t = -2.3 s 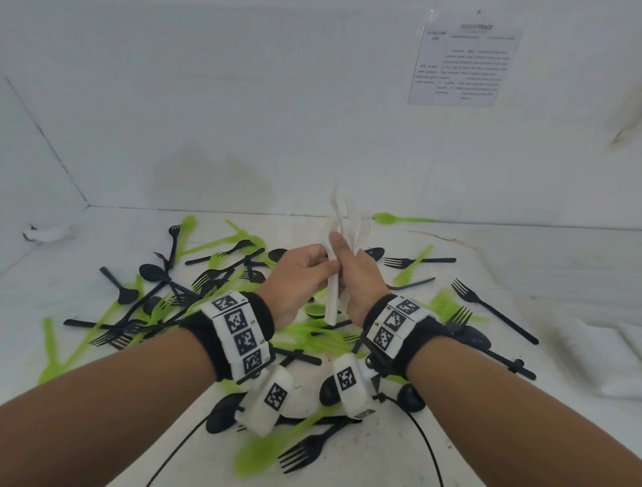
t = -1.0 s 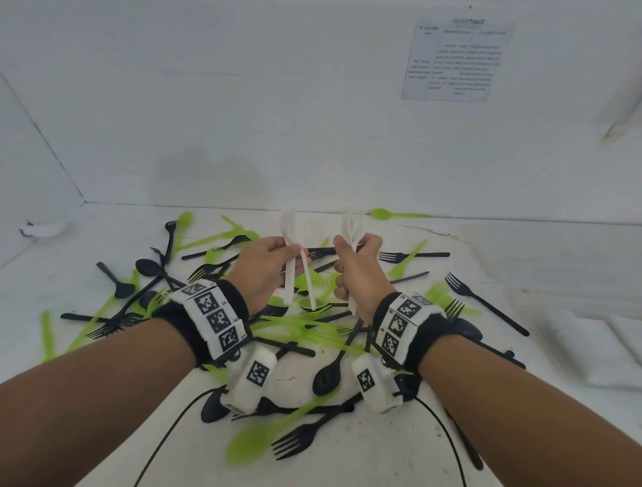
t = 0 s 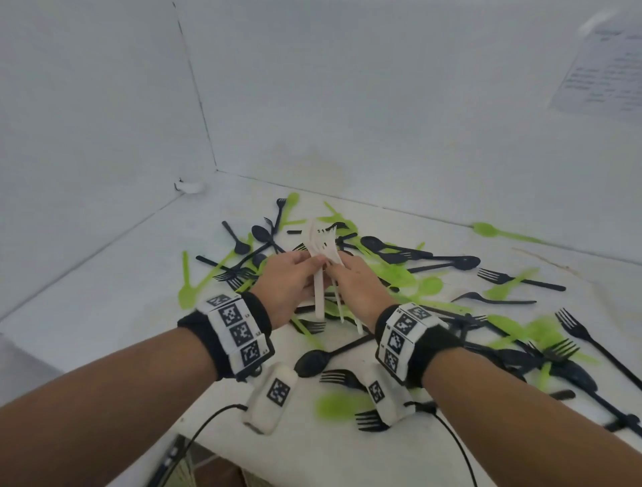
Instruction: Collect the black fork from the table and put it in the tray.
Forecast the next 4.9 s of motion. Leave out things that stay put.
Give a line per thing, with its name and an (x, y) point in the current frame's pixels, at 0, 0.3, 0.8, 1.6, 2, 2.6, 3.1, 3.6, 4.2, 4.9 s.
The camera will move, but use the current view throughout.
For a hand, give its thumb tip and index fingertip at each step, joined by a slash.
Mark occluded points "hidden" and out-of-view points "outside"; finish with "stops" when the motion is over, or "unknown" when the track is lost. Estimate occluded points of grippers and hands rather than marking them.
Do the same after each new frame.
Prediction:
bunch of white plastic forks: (324, 269) (301, 264) (260, 254) (304, 263) (316, 263) (314, 282) (357, 276) (581, 328) outside outside
left hand: (322, 257)/(333, 261) (294, 252)/(303, 251) (259, 242)/(268, 242) (305, 251)/(313, 251) (320, 255)/(326, 260) (289, 293)/(282, 292) (336, 282)/(331, 278) (566, 333)/(574, 327) outside outside
right hand: (327, 263)/(311, 266) (297, 261)/(282, 262) (322, 242)/(318, 240) (335, 231)/(327, 241) (304, 221)/(312, 248) (324, 283)/(322, 276) (387, 281)/(377, 261) (632, 351)/(607, 321) outside outside

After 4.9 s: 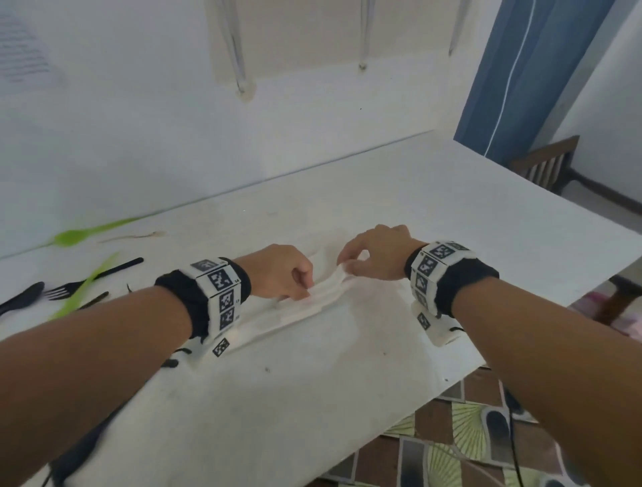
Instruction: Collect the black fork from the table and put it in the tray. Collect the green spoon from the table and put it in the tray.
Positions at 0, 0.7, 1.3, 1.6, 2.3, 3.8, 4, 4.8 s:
bunch of white plastic forks: (329, 281) (307, 293) stops
bunch of black plastic spoons: hidden hidden hidden hidden hidden (90, 392) (87, 392) (57, 329)
handful of black plastic spoons: hidden hidden hidden hidden hidden outside outside (1, 441)
left hand: (307, 296)/(306, 293) (271, 262)/(273, 256) (46, 355)/(35, 328) (12, 394)/(19, 376) outside outside outside (14, 448)/(5, 467)
right hand: (345, 261)/(341, 262) (302, 225)/(298, 218) (35, 316)/(79, 300) (114, 350)/(119, 341) (109, 351)/(129, 341) (98, 414)/(102, 412) (100, 421)/(93, 417) (51, 346)/(64, 342)

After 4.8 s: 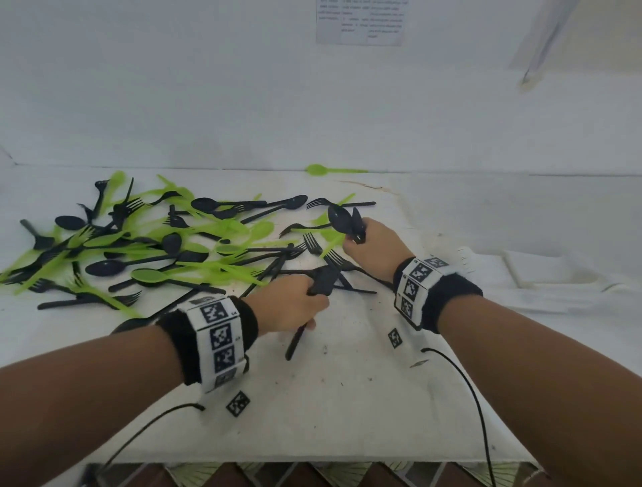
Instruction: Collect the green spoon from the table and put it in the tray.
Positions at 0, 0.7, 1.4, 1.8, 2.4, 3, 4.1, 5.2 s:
bunch of black plastic spoons: (353, 229) (276, 242) (299, 250) (300, 247) (299, 228) (330, 209) (269, 198) (280, 190)
handful of black plastic spoons: (317, 289) (226, 329) (247, 296) (256, 237) (222, 219) (226, 211) (222, 197) (219, 166)
left hand: (325, 298)/(314, 309) (222, 341)/(220, 325) (233, 294)/(249, 287) (262, 247)/(250, 248) (225, 224)/(217, 238) (226, 221)/(223, 227) (214, 207)/(208, 209) (221, 172)/(231, 179)
right hand: (346, 239)/(351, 241) (276, 250)/(286, 258) (300, 261)/(304, 266) (301, 251)/(299, 256) (298, 242)/(306, 236) (328, 213)/(338, 205) (268, 204)/(277, 207) (271, 196)/(282, 188)

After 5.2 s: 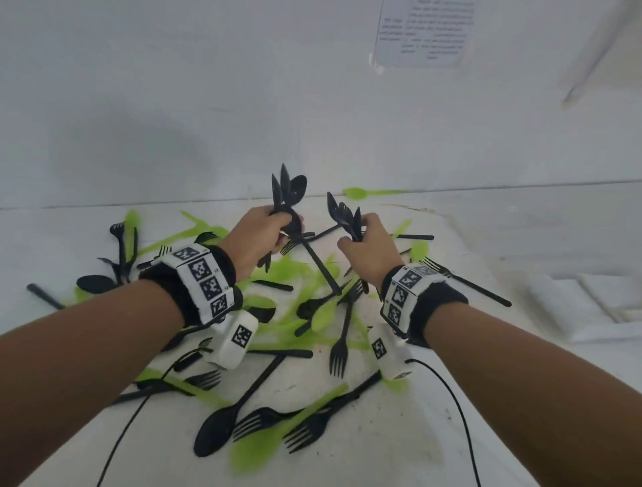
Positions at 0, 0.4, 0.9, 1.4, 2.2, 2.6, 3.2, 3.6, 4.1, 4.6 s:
bunch of black plastic spoons: (351, 229) (293, 231) (275, 223) (329, 230) (493, 235) (471, 235) (463, 234) (434, 240) (422, 246) (417, 249)
handful of black plastic spoons: (284, 209) (195, 213) (215, 221) (281, 211) (420, 246) (398, 242) (400, 238) (402, 255) (370, 232) hidden
left hand: (287, 215)/(298, 221) (213, 224)/(209, 219) (229, 227)/(228, 226) (310, 213)/(307, 215) (432, 250)/(433, 250) (419, 236)/(421, 250) (417, 235)/(409, 261) (402, 253)/(406, 233) (385, 215)/(350, 222) (422, 261)/(427, 247)
right hand: (343, 237)/(350, 226) (299, 239)/(299, 243) (281, 232)/(287, 233) (318, 233)/(323, 250) (477, 221)/(474, 233) (465, 217)/(453, 226) (463, 215)/(454, 228) (425, 223)/(421, 236) (413, 229)/(412, 244) (404, 227)/(392, 239)

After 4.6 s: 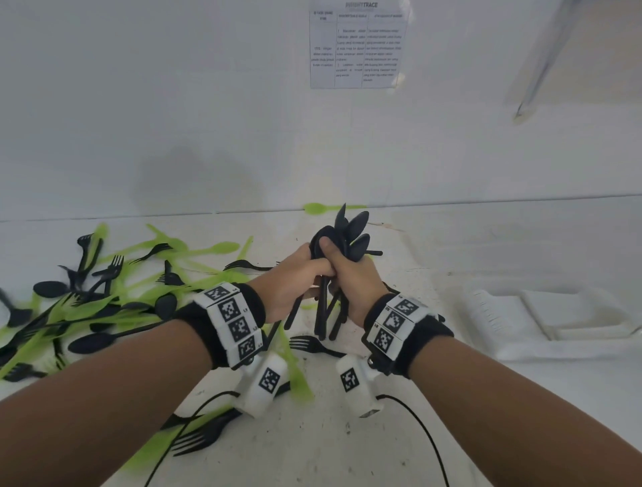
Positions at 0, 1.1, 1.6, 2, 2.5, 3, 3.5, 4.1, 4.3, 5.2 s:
bunch of black plastic spoons: (336, 261) (333, 251) (312, 264) (301, 266) (298, 266) (299, 265) (310, 266) (306, 273) (305, 275) (302, 240)
left hand: (334, 272)/(346, 260) (320, 230)/(329, 237) (312, 247)/(329, 252) (311, 256)/(315, 251) (310, 240)/(309, 249) (309, 235)/(319, 248) (320, 233)/(322, 240) (311, 255)/(322, 229) (311, 264)/(321, 240) (305, 223)/(310, 231)
right hand: (323, 239)/(316, 251) (333, 237)/(325, 245) (307, 261)/(296, 260) (337, 254)/(338, 241) (329, 238)/(323, 239) (305, 263)/(290, 246) (323, 242)/(295, 252) (299, 233)/(301, 249) (310, 237)/(311, 249) (297, 261)/(295, 264)

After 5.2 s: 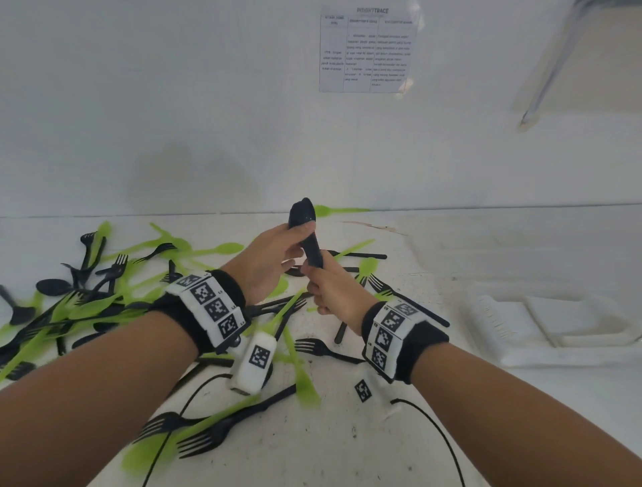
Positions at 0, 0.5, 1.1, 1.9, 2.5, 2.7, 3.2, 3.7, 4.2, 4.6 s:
bunch of black plastic spoons: (310, 243) (300, 253) (298, 253) (380, 240) (486, 223) (480, 219) (458, 230) (449, 232) (451, 231) (460, 234)
left hand: (314, 226)/(317, 234) (290, 244)/(297, 235) (283, 250)/(291, 238) (356, 239)/(366, 229) (465, 225)/(471, 218) (462, 223)/(466, 216) (442, 232)/(442, 226) (431, 229)/(432, 226) (429, 227)/(430, 224) (443, 222)/(436, 211)
right hand: (305, 264)/(302, 266) (303, 266)/(305, 263) (315, 261)/(306, 258) (401, 247)/(393, 242) (501, 227)/(494, 227) (492, 223)/(486, 219) (473, 236)/(473, 224) (466, 234)/(469, 229) (472, 227)/(480, 228) (461, 211)/(472, 214)

